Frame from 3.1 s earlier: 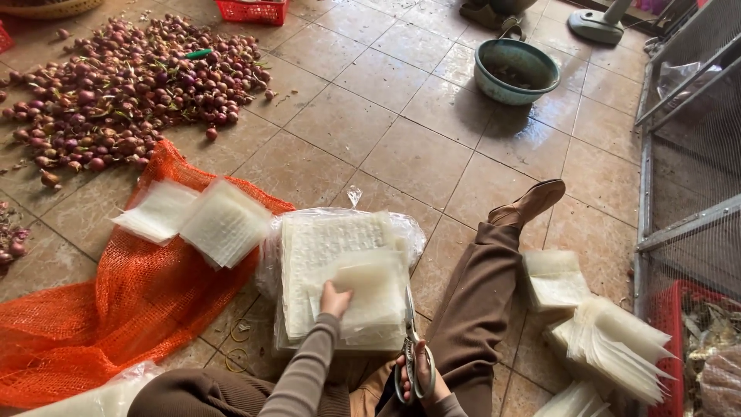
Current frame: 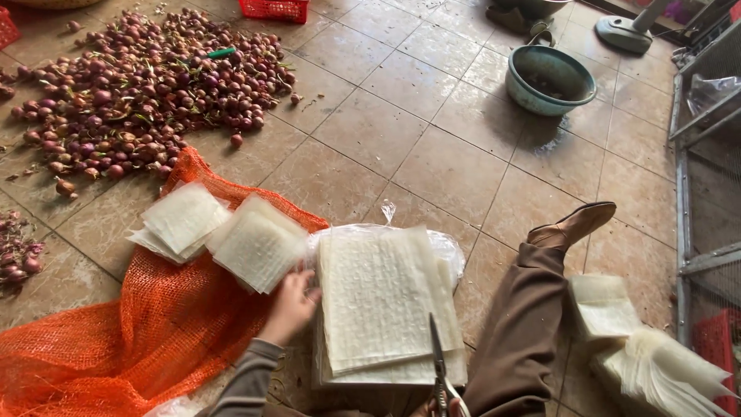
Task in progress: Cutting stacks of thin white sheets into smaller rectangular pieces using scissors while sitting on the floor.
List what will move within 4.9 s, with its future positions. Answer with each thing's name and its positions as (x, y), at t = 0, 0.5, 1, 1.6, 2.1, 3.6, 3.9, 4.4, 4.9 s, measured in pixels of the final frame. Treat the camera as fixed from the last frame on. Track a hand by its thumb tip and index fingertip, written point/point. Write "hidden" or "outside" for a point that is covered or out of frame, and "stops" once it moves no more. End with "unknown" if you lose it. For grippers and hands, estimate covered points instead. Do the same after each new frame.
large metal scissors: hidden hidden (427, 409) (423, 388) (424, 372) (415, 328) (409, 308) (397, 300) (472, 326)
bunch of thin white sheets: (382, 295) (396, 303) (402, 297) (406, 297) (415, 296) (384, 307) (367, 306) (348, 307) (422, 324)
left hand: (325, 292)/(315, 274) (351, 325)/(335, 316) (341, 321)/(330, 294) (343, 325)/(337, 292) (360, 329)/(349, 292) (344, 346)/(343, 326) (338, 345)/(339, 323) (322, 343)/(320, 322) (315, 336)/(339, 306)

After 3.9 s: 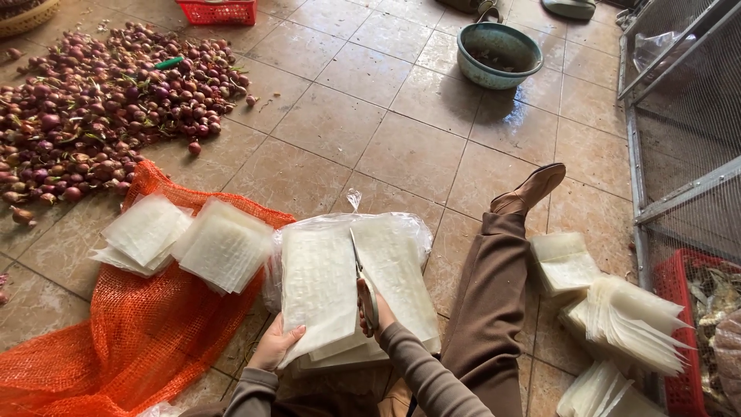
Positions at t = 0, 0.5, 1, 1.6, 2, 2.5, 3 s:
large metal scissors: (361, 284) (351, 278) (421, 292) (388, 349) (380, 348) (370, 337) (363, 330)
bunch of thin white sheets: (322, 287) (303, 290) (363, 292) (313, 267) (349, 286) (347, 293) (340, 313)
left hand: (302, 329)/(303, 309) (286, 330)/(284, 311) (267, 319)/(295, 291) (271, 314)/(258, 295) (299, 324)/(288, 305) (303, 326)/(297, 302) (302, 340)/(299, 313)
right hand: (365, 273)/(359, 304) (364, 267)/(344, 298) (388, 305)/(397, 297) (403, 382)/(384, 387) (389, 376)/(381, 381) (373, 362)/(370, 365) (375, 330)/(354, 353)

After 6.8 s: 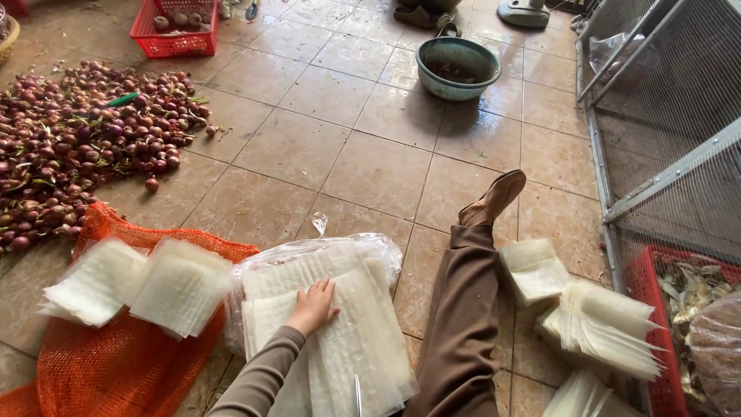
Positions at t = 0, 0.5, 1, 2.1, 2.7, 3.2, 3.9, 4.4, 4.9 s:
large metal scissors: hidden hidden (416, 390) (337, 376) (337, 373) (337, 369) (430, 375) (453, 307) (437, 299)
bunch of thin white half sheets: (353, 330) (353, 350) (291, 355) (301, 317) (317, 332) (304, 347) (364, 315) (367, 314) (372, 312)
left hand: (336, 308)/(332, 282) (331, 334)/(319, 323) (232, 355)/(232, 344) (253, 364)/(258, 349) (262, 362)/(265, 353) (268, 376)/(270, 372) (340, 328)/(342, 316) (344, 322)/(333, 297) (349, 321)/(332, 306)

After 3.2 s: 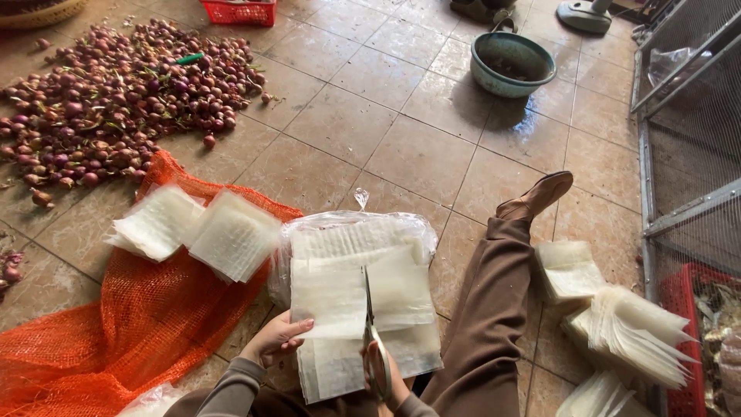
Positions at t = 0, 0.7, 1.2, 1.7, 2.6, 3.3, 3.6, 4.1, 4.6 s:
large metal scissors: (370, 327) (456, 344) (481, 287) (469, 276) (452, 299) (472, 302) (472, 304) (450, 323) (413, 329)
bunch of thin white half sheets: (347, 299) (400, 281) (401, 281) (404, 281) (348, 271) (145, 210) (152, 202) (157, 210) (157, 210)
bunch of thin white sheets: (347, 361) (347, 361) (347, 361) (347, 361) (347, 361) (347, 361) (347, 361) (347, 361) (363, 328)
left hand: (310, 323)/(311, 320) (376, 291)/(377, 282) (379, 287)/(370, 264) (381, 289)/(366, 273) (306, 269)/(304, 266) (139, 227)/(109, 230) (139, 221)/(99, 222) (274, 289)/(267, 280) (314, 363)/(302, 346)
right hand: (381, 337)/(360, 354) (452, 354)/(434, 356) (461, 294)/(462, 295) (452, 287)/(450, 282) (437, 308)/(433, 302) (447, 308)/(443, 304) (452, 317)/(445, 315) (433, 332)/(436, 327) (408, 362)/(409, 344)

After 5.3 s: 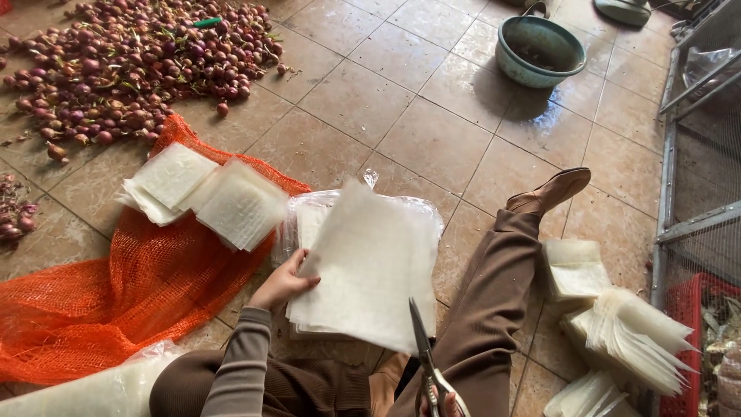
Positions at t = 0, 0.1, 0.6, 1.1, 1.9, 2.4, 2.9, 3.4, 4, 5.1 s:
large metal scissors: (430, 368) (432, 352) (442, 233) (448, 252) (430, 255) (389, 353) (368, 322) (373, 331) (373, 319) (380, 317)
bunch of thin white sheets: (368, 266) (367, 243) (375, 247) (383, 253) (356, 237) (351, 238) (355, 242) (357, 238) (365, 246) (351, 258)
left hand: (320, 278)/(313, 254) (325, 271)/(309, 242) (342, 283)/(325, 263) (341, 265)/(323, 250) (309, 273)/(299, 265) (307, 265)/(297, 260) (310, 271)/(301, 262) (309, 269)/(295, 252) (317, 281)/(309, 263) (305, 289)/(301, 274)
right hand: (447, 373)/(422, 386) (447, 368)/(423, 382) (424, 247)/(443, 256) (430, 273)/(440, 267) (410, 273)/(422, 264) (412, 352)/(386, 371) (385, 320)/(360, 353) (396, 324)/(360, 360) (387, 324)/(359, 343) (413, 313)/(365, 349)

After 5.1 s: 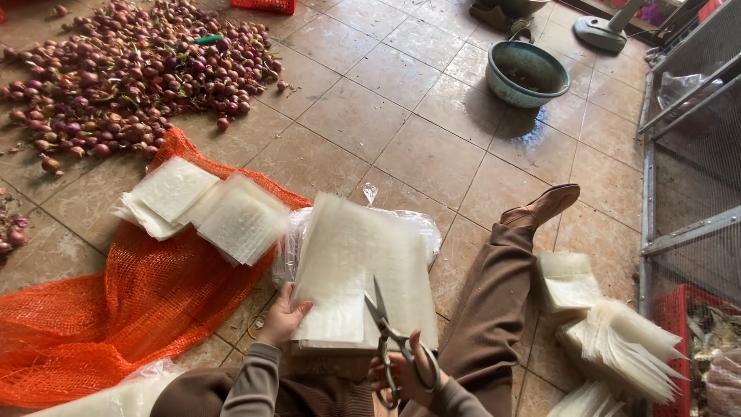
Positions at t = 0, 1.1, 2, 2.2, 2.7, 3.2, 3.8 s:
large metal scissors: (388, 331) (376, 293) (409, 257) (434, 272) (369, 339) (367, 327) (368, 313)
bunch of thin white sheets: (357, 272) (337, 275) (352, 271) (373, 263) (314, 238) (349, 266) (357, 271)
left hand: (311, 304)/(307, 289) (317, 313)/(297, 291) (287, 296)/(303, 284) (314, 306)/(316, 286) (273, 285)/(257, 270) (296, 295)/(284, 276) (306, 298)/(298, 279)
right hand: (421, 327)/(373, 365) (381, 282)/(358, 278) (381, 267)/(402, 246) (396, 273)/(418, 259) (381, 370)/(369, 353) (364, 355)/(364, 354) (367, 340)/(364, 342)

